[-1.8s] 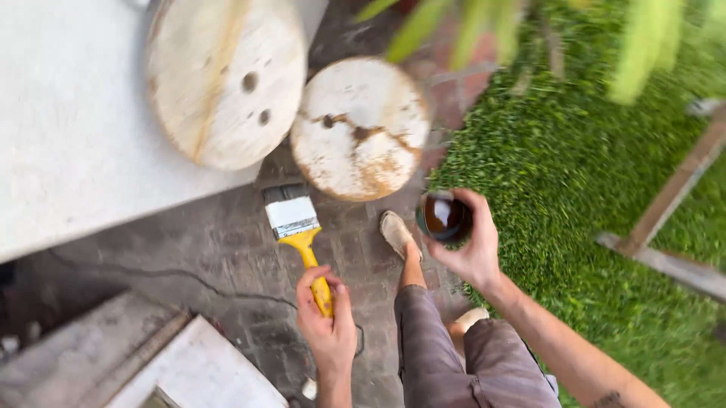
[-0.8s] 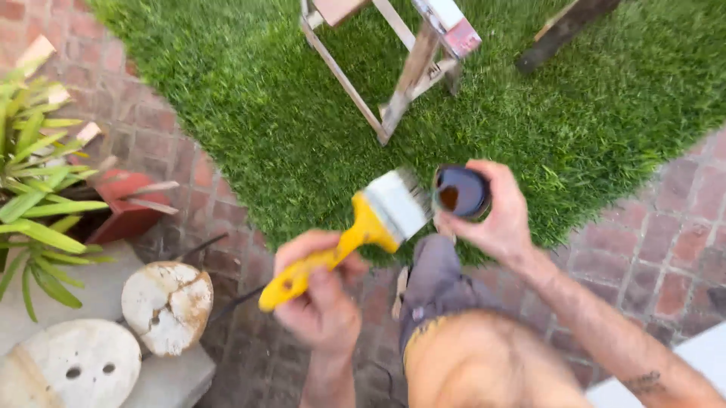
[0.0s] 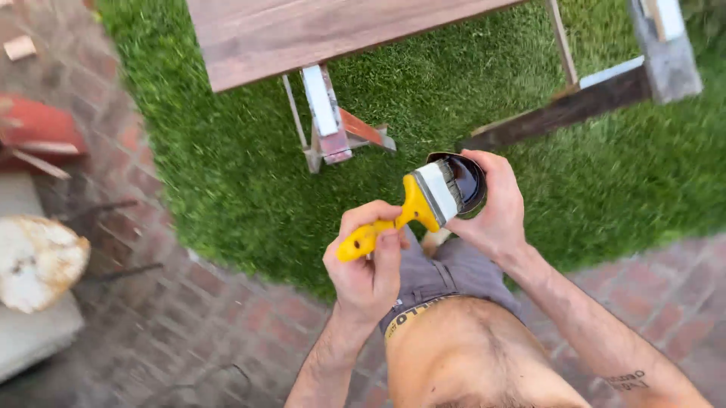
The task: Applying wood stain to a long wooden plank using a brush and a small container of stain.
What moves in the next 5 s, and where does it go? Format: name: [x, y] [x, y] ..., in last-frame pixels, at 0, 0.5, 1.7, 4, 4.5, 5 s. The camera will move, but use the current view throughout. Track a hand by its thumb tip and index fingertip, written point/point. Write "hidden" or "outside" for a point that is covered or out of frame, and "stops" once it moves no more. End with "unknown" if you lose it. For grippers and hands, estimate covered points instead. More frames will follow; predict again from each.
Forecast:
yellow-handled paintbrush: [411, 206] [450, 89] outside outside outside outside
small teal tin can of wood stain: [458, 184] [477, 102] outside hidden outside outside
left hand: [385, 227]/[393, 212] [444, 98]/[442, 89] outside outside outside outside
right hand: [446, 213]/[466, 155] [461, 129]/[483, 66] outside unknown

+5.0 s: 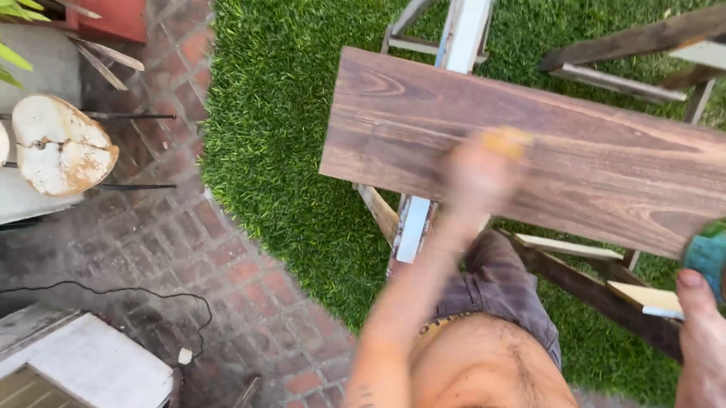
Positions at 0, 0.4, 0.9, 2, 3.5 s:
yellow-handled paintbrush: [506, 142] [467, 108] [582, 106] [604, 168] [603, 209]
small teal tin can of wood stain: [708, 261] outside outside outside outside
left hand: [512, 152]/[499, 158] [475, 124]/[471, 122] [590, 117]/[577, 104] [616, 174]/[607, 172] [564, 208]/[583, 212]
right hand: [680, 267]/[708, 247] outside outside outside [721, 254]/outside

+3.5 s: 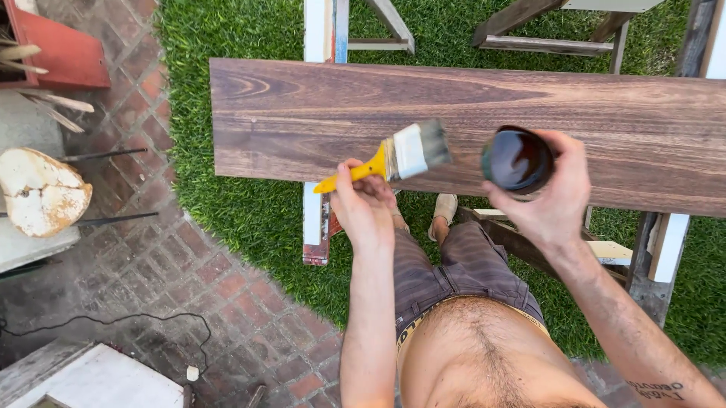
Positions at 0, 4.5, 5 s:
yellow-handled paintbrush: [382, 162] [452, 153] [243, 99]
small teal tin can of wood stain: [517, 161] [541, 217] [513, 200]
left hand: [347, 166]/[364, 167] [460, 160]/[460, 146] [252, 100]/[263, 107]
right hand: [489, 185]/[541, 137] [524, 228]/[547, 212] [483, 214]/[525, 191]

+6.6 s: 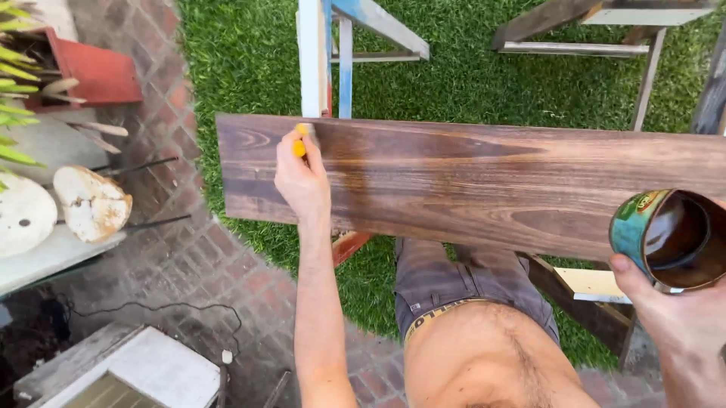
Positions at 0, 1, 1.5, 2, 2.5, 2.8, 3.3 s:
yellow-handled paintbrush: [303, 138] [123, 160] [390, 215] [270, 218] [549, 352] outside outside
small teal tin can of wood stain: [668, 240] [547, 276] [508, 288] [508, 329] outside outside outside
left hand: [314, 135]/[319, 140] [132, 161]/[141, 159] [389, 220]/[396, 204] [294, 233]/[281, 220] [550, 351]/[545, 341] outside outside

